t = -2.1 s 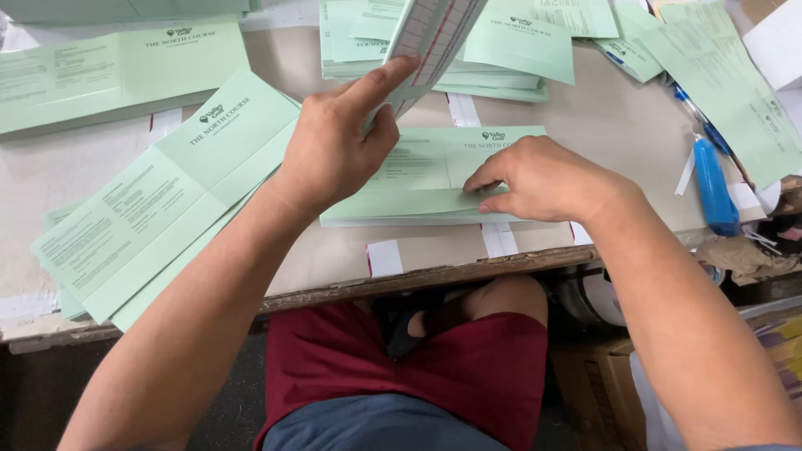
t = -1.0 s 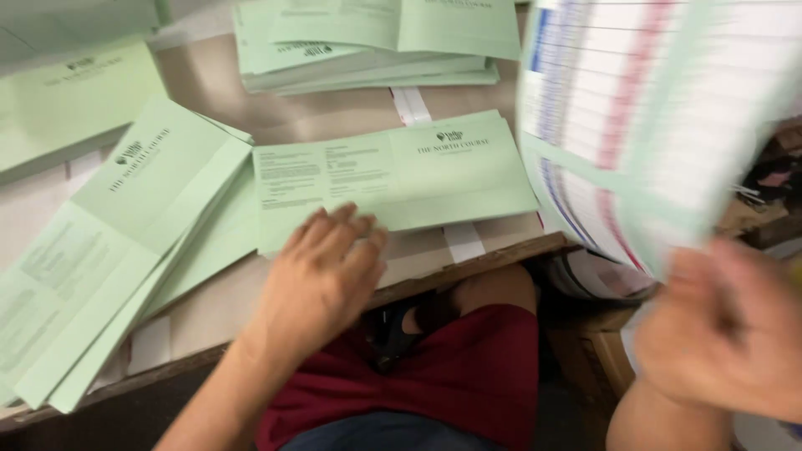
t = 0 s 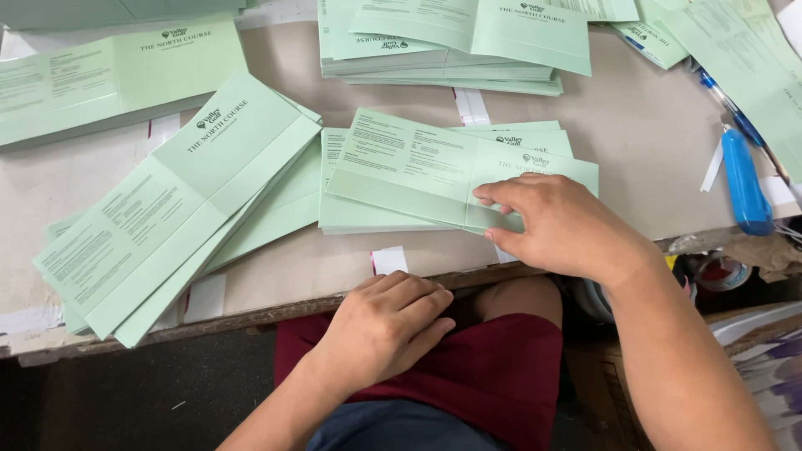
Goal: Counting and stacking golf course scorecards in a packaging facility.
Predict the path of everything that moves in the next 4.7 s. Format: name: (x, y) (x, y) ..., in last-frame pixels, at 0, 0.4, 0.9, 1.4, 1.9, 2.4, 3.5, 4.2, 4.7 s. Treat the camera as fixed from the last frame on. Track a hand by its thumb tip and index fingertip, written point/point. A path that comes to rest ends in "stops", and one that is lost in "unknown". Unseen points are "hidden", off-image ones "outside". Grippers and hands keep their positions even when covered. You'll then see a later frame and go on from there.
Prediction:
green golf scorecard: (457, 175) (429, 164) (545, 325) (515, 339) (460, 281) (460, 277) (425, 238) (318, 200) (329, 192)
green golf scorecard: hidden (445, 184) (445, 184) (445, 184) (445, 184) (445, 184) (445, 184) (445, 184) (425, 200)
left hand: (447, 324)/(447, 299) (459, 282)/(438, 234) (517, 337)/(496, 264) (441, 283)/(445, 314) (403, 230)/(407, 236) (398, 232)/(404, 232) (358, 241)/(379, 252) (257, 218)/(278, 221) unknown
right hand: (489, 235)/(477, 193) (548, 193)/(531, 165) (531, 294)/(554, 242) (526, 234)/(514, 209) (498, 248)/(487, 216) (501, 243)/(490, 217) (506, 298)/(486, 207) (493, 269)/(488, 204) (434, 251)/(423, 228)

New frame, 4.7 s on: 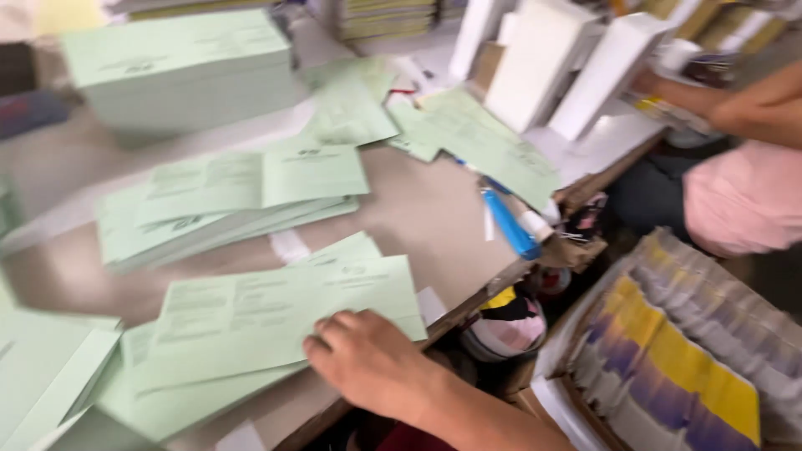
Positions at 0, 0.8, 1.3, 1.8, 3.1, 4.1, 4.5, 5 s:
green golf scorecard: (217, 340) (230, 323) (250, 302) (250, 302) (250, 302) (250, 302) (250, 302) (231, 299)
green golf scorecard: (282, 323) (430, 235) (338, 285) (365, 337) (368, 332) (431, 357) (304, 351) (243, 309)
right hand: (329, 359)/(314, 342) (513, 259)/(515, 224) (406, 413)/(385, 384) (435, 325)/(441, 250) (430, 325)/(428, 283) (515, 329)/(468, 285) (386, 265)/(379, 247) (277, 214)/(293, 203)

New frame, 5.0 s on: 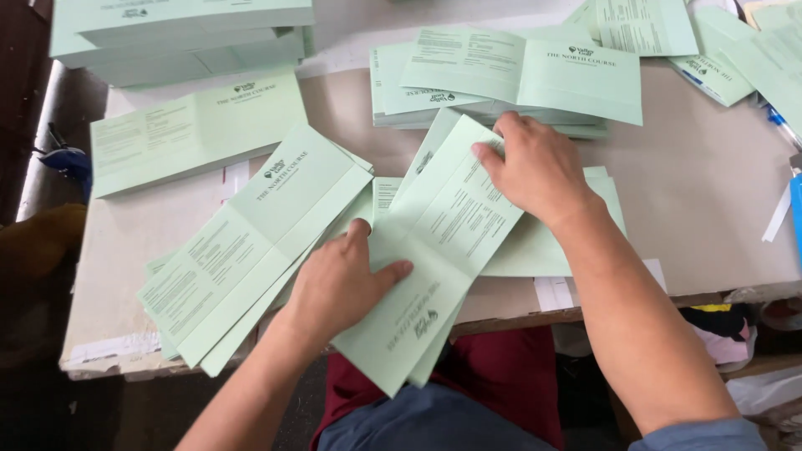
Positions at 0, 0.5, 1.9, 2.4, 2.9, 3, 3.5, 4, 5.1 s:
green golf scorecard: (432, 251) (545, 252) hidden hidden hidden hidden hidden hidden hidden
stack of green scorecards: (526, 238) (526, 238) (534, 245) (554, 243) (582, 230) (609, 249) (553, 263) (575, 251) (630, 202)
fanned bunch of green scorecards: (254, 247) (287, 247) (534, 243) (546, 242) (573, 228) (607, 249) (567, 263) (591, 253) (640, 200)
left hand: (405, 265)/(359, 239) (339, 273)/(285, 187) (536, 311)/(586, 208) (570, 328)/(594, 214) (484, 236)/(433, 178) (477, 253)/(434, 187) (449, 263)/(415, 195) (469, 284)/(461, 233) (544, 174)/(490, 98)
right hand: (482, 146)/(502, 137) (662, 224)/(671, 223) unknown

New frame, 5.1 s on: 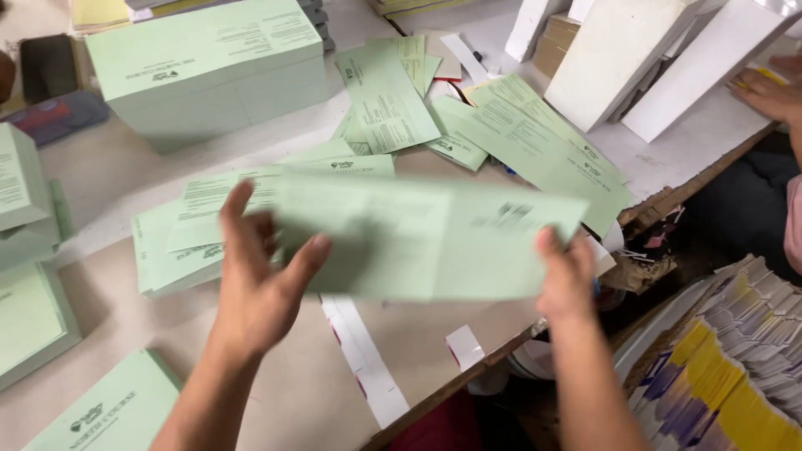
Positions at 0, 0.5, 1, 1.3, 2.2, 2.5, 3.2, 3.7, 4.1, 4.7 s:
stack of green scorecards: (432, 238) hidden hidden hidden hidden (585, 161) (585, 161) (585, 161) hidden hidden
fanned bunch of green scorecards: (432, 238) hidden hidden hidden hidden (585, 156) (585, 156) (585, 156) hidden hidden
green golf scorecard: (94, 413) (118, 393) outside (238, 450) (272, 371) (276, 350) (438, 201) (538, 109) hidden hidden
creased green golf scorecard: (269, 194) (269, 194) (269, 194) (269, 194) (269, 194) (269, 194) (269, 194) (290, 158) (352, 139) (352, 139)
green golf scorecard: (198, 257) (198, 257) (198, 257) (198, 257) (198, 257) (198, 257) (198, 257) (198, 257) (198, 257) (279, 184)
left hand: (317, 251)/(245, 193) (177, 444)/(151, 372) outside outside (175, 424)/(190, 391) (205, 426)/(212, 408) (327, 254)/(330, 198) (317, 171)/(313, 154) (269, 249)/(267, 214) (225, 265)/(197, 260)

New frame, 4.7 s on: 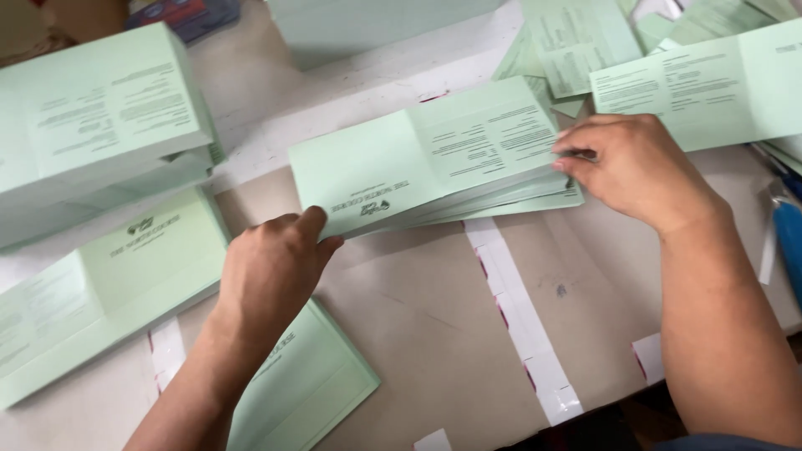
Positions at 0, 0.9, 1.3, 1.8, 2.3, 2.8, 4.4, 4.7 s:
thin stack of green scorecards: (294, 388) (268, 436) (384, 341) (379, 334) (362, 319) (342, 316) hidden hidden
green golf scorecard: (424, 157) (436, 161) (436, 161) (436, 161) (436, 161) (436, 161) (517, 114) (713, 40)
left hand: (338, 244)/(307, 238) (315, 446)/(258, 393) (288, 389)/(238, 355) (273, 380)/(229, 337) (272, 364)/(226, 337) (252, 384)/(217, 358) unknown
right hand: (556, 164)/(559, 146) (449, 338)/(444, 254) (517, 324)/(510, 292) (512, 329)/(529, 261) (501, 318)/(512, 262) (525, 218)/(519, 171) (654, 63)/(622, 36) (786, 106)/(785, 74)

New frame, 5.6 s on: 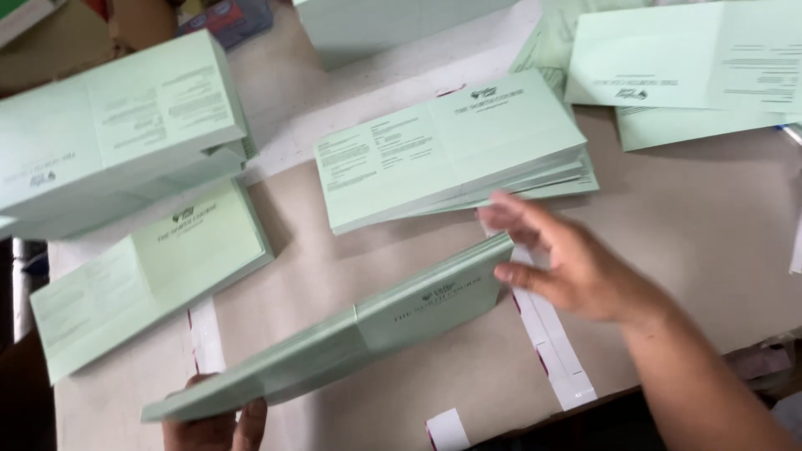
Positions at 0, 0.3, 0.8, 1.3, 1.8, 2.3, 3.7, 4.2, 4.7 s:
thin stack of green scorecards: (355, 336) (365, 316) (397, 136) (430, 109) (423, 103) (412, 110) (435, 116) stops
left hand: (253, 399)/(223, 384) (276, 363)/(250, 343) (301, 214)/(237, 175) (449, 164)/(443, 127) (438, 169)/(431, 135) (423, 138)/(428, 127) (450, 170)/(436, 123) (448, 169)/(435, 119) (416, 139)/(413, 71)
right hand: (501, 265)/(492, 208) (499, 291)/(490, 264) (554, 98)/(553, 62) (524, 77)/(520, 72) (540, 65)/(552, 101) (488, 55)/(503, 70) (572, 50)/(546, 85) (571, 49)/(549, 92) (563, 56)/(558, 95)

